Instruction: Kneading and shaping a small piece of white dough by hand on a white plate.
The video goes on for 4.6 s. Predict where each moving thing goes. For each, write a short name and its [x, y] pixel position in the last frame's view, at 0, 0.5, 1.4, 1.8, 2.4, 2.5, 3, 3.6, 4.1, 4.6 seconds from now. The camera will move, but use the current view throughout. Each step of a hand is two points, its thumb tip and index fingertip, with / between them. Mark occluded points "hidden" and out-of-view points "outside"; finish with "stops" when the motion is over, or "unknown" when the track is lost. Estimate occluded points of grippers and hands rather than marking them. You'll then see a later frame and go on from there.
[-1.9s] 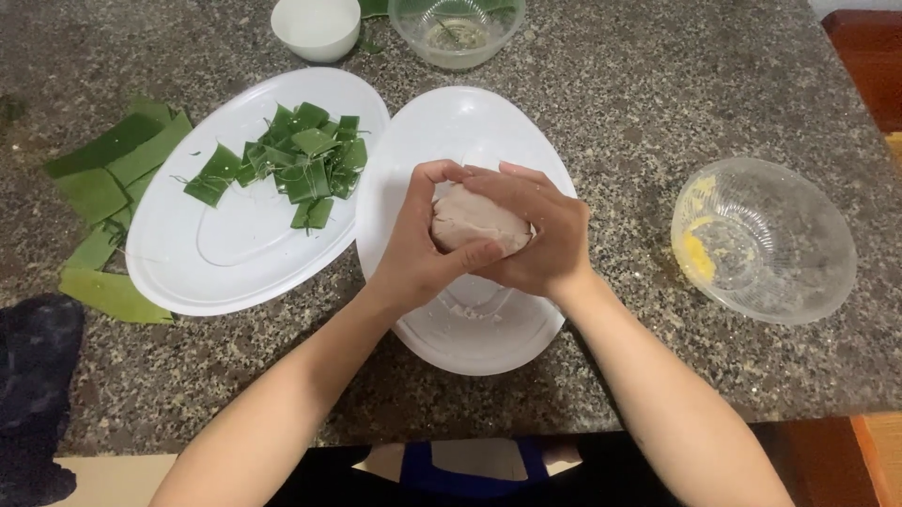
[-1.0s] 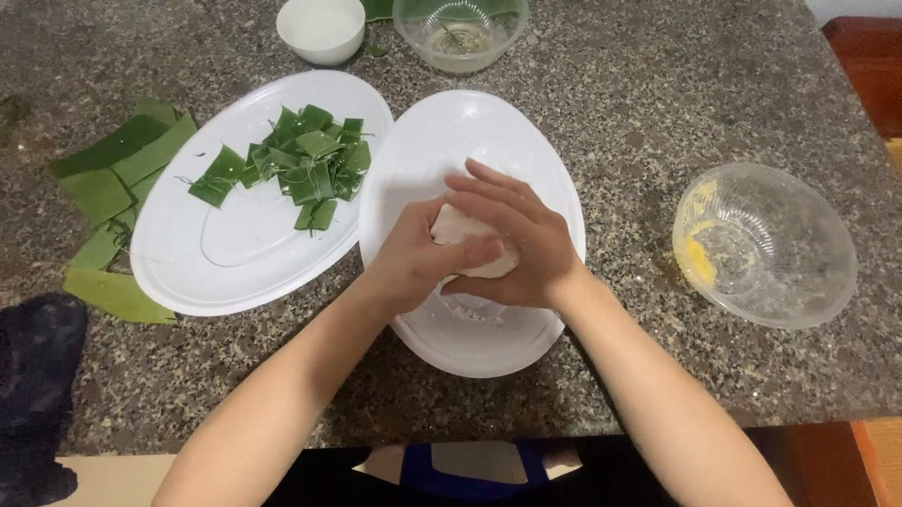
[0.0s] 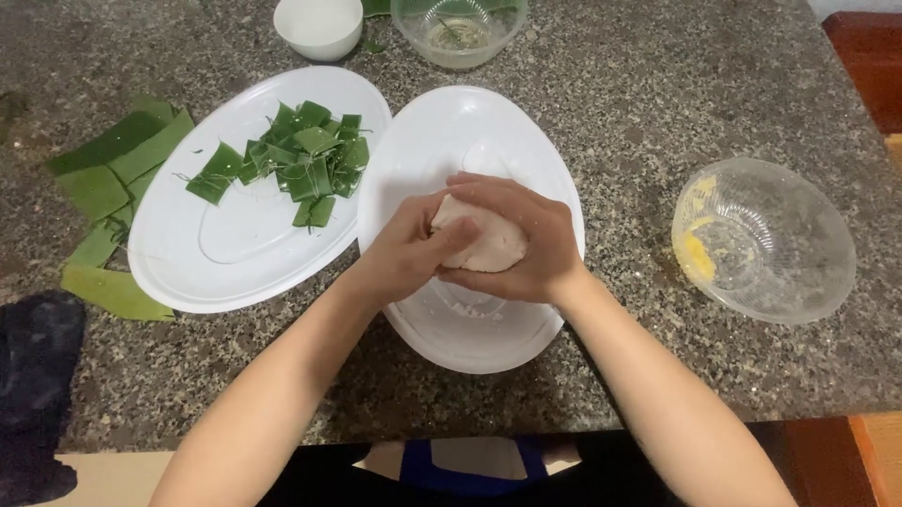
lump of white dough: [481, 235] [486, 234] [483, 226] [475, 227] [466, 212] [467, 215] [558, 183] [521, 209] [488, 235] [477, 240]
left hand: [475, 216]/[484, 229] [449, 182]/[494, 217] [488, 225]/[499, 207] [507, 251]/[501, 216] [483, 245]/[473, 170] [493, 240]/[474, 142] [524, 317]/[520, 216] [522, 291]/[512, 203] [507, 287]/[498, 174] [483, 270]/[493, 191]
right hand: [439, 273]/[450, 188] [446, 268]/[457, 191] [451, 261]/[457, 187] [447, 265]/[454, 186] [440, 212]/[435, 181] [450, 209]/[444, 176] [633, 133]/[534, 126] [579, 149]/[496, 173] [524, 160]/[442, 164] [535, 153]/[430, 193]

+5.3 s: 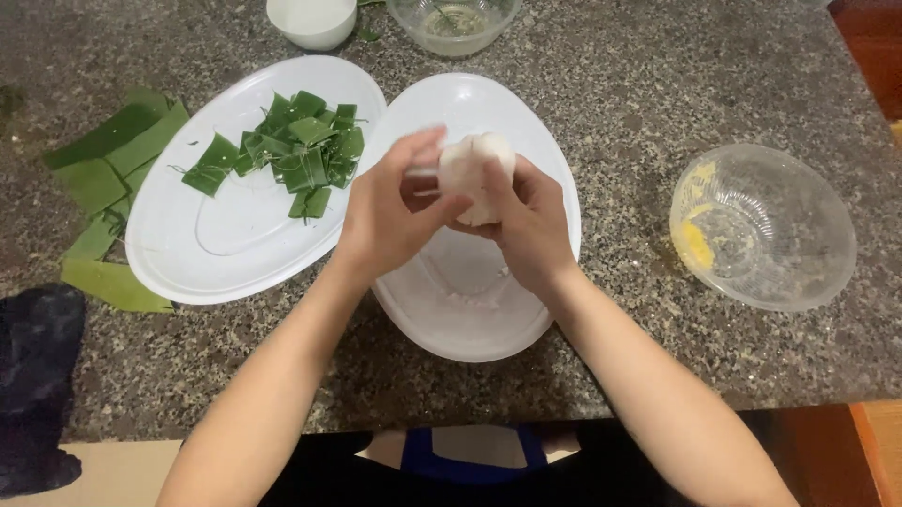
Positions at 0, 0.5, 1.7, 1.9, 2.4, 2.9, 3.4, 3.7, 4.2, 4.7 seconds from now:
lump of white dough: [476, 179] [475, 179] [480, 187] [484, 184] [494, 185] [469, 206] [479, 220] [484, 219] [494, 235] [497, 231]
left hand: [468, 200]/[440, 131] [466, 183]/[456, 147] [485, 202]/[462, 162] [491, 203]/[463, 166] [484, 218]/[464, 173] [498, 246]/[479, 153] [513, 272]/[498, 167] [512, 281]/[500, 164] [514, 277]/[510, 183] [514, 293]/[510, 175]
right hand: [491, 154]/[466, 169] [519, 140]/[460, 164] [518, 140]/[470, 167] [530, 169]/[494, 185] [448, 187]/[464, 183] [453, 202]/[459, 205] [464, 186]/[442, 181] [475, 166]/[445, 177] [553, 141]/[440, 158] [549, 138]/[447, 173]

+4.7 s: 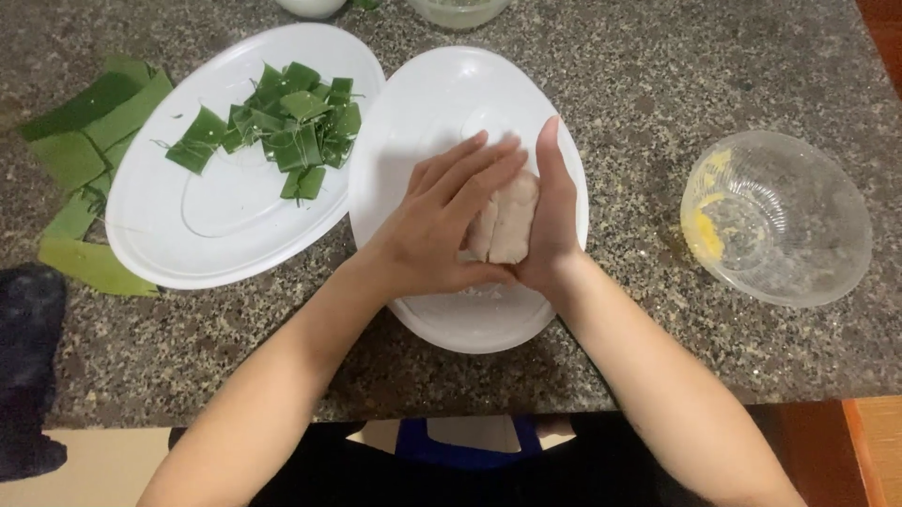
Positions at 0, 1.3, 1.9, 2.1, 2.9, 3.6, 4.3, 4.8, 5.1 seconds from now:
lump of white dough: [503, 218] [502, 226] [499, 226] [496, 224] [497, 219] [503, 211] [495, 202] [498, 201] [496, 209]
left hand: [519, 284]/[520, 158] [508, 256]/[526, 182] [499, 252]/[525, 182] [512, 275]/[527, 176] [513, 258]/[523, 177] [515, 258]/[522, 168] [527, 261]/[502, 133] [509, 254]/[500, 147] [508, 262]/[513, 164]
right hand: [565, 118]/[451, 154] [460, 236]/[452, 217] [464, 232]/[452, 224] [462, 230]/[457, 227] [466, 226]/[459, 218] [473, 217]/[469, 206] [504, 157]/[464, 167] [489, 149]/[473, 176] [552, 127]/[457, 171]

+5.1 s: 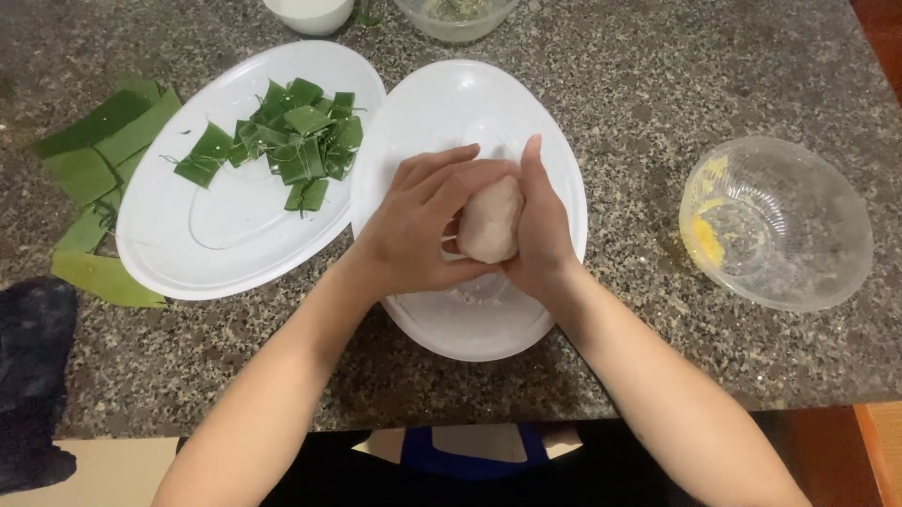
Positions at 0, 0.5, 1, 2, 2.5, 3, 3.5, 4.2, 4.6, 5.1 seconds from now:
lump of white dough: [490, 220] [498, 218] [503, 206] [492, 211] [482, 220] [501, 244] [501, 239] [494, 223] [498, 234] [490, 229]
left hand: [504, 271]/[506, 175] [514, 243]/[505, 187] [510, 228]/[482, 174] [517, 268]/[506, 147] [516, 287]/[504, 159] [524, 290]/[515, 199] [528, 307]/[521, 185] [523, 279]/[514, 173] [519, 295]/[520, 182] [505, 283]/[515, 178]
right hand: [542, 139]/[451, 183] [572, 129]/[484, 174] [596, 135]/[524, 162] [445, 215]/[460, 158] [441, 215]/[460, 148] [551, 136]/[474, 170] [566, 138]/[463, 157] [540, 131]/[444, 155] [540, 143]/[468, 184] [545, 128]/[470, 184]

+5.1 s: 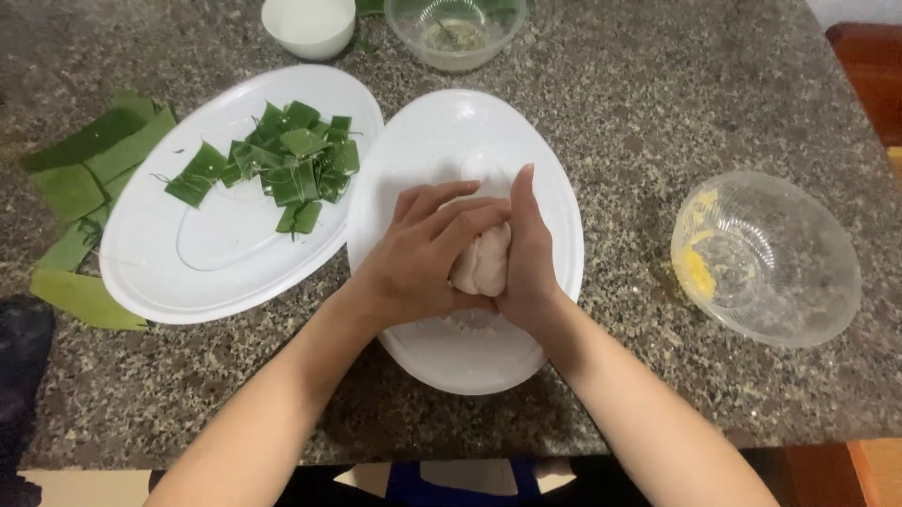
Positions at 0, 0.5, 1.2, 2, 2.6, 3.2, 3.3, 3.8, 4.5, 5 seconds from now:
lump of white dough: [481, 259] [464, 237] [459, 199] [445, 216] [452, 202] [461, 190] [459, 193] [462, 195] [471, 203] [454, 199]
left hand: [496, 312]/[507, 208] [506, 261]/[481, 188] [449, 205]/[440, 155] [450, 242]/[449, 160] [467, 239]/[436, 165] [454, 228]/[432, 149] [453, 227]/[434, 156] [454, 228]/[437, 160] [457, 229]/[449, 172] [429, 197]/[436, 162]
right hand: [536, 162]/[461, 216] [577, 161]/[473, 171] [474, 188]/[465, 178] [444, 232]/[436, 199] [465, 257]/[468, 168] [466, 222]/[479, 163] [463, 225]/[478, 168] [463, 230]/[479, 166] [471, 227]/[488, 174] [442, 253]/[475, 156]

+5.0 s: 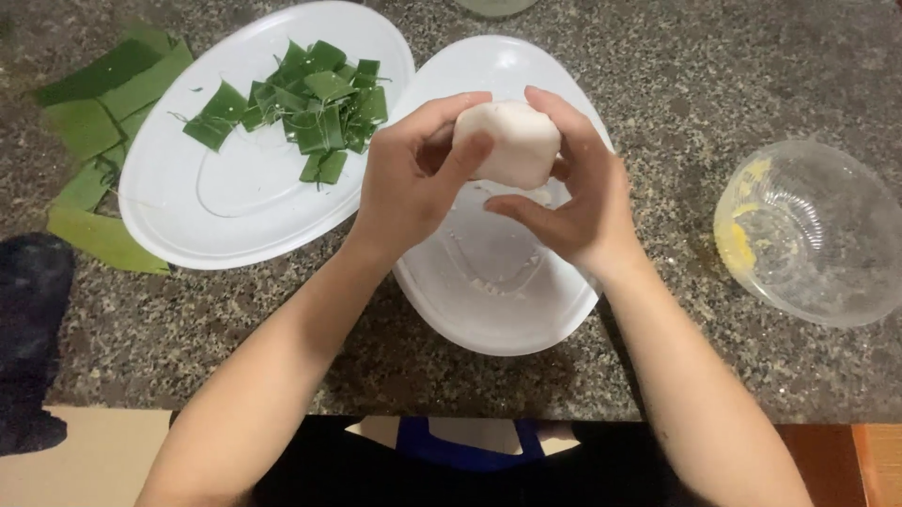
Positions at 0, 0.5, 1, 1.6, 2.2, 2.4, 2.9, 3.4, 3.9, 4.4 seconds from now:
lump of white dough: [507, 144] [519, 143] [507, 158] [502, 161] [513, 145] [513, 148] [516, 147] [519, 144] [526, 146] [526, 154]
left hand: [487, 136]/[490, 102] [514, 171]/[504, 120] [506, 156]/[496, 140] [491, 144]/[482, 161] [476, 145]/[485, 109] [482, 144]/[489, 121] [483, 131]/[489, 114] [479, 122]/[482, 89] [492, 120]/[485, 114] [482, 142]/[490, 131]
right hand: [487, 203]/[531, 98] [519, 157]/[537, 115] [492, 191]/[516, 125] [491, 187]/[510, 128] [509, 158]/[527, 113] [504, 163]/[528, 114] [506, 162]/[533, 105] [499, 165]/[533, 112] [509, 158]/[536, 119] [511, 171]/[533, 130]

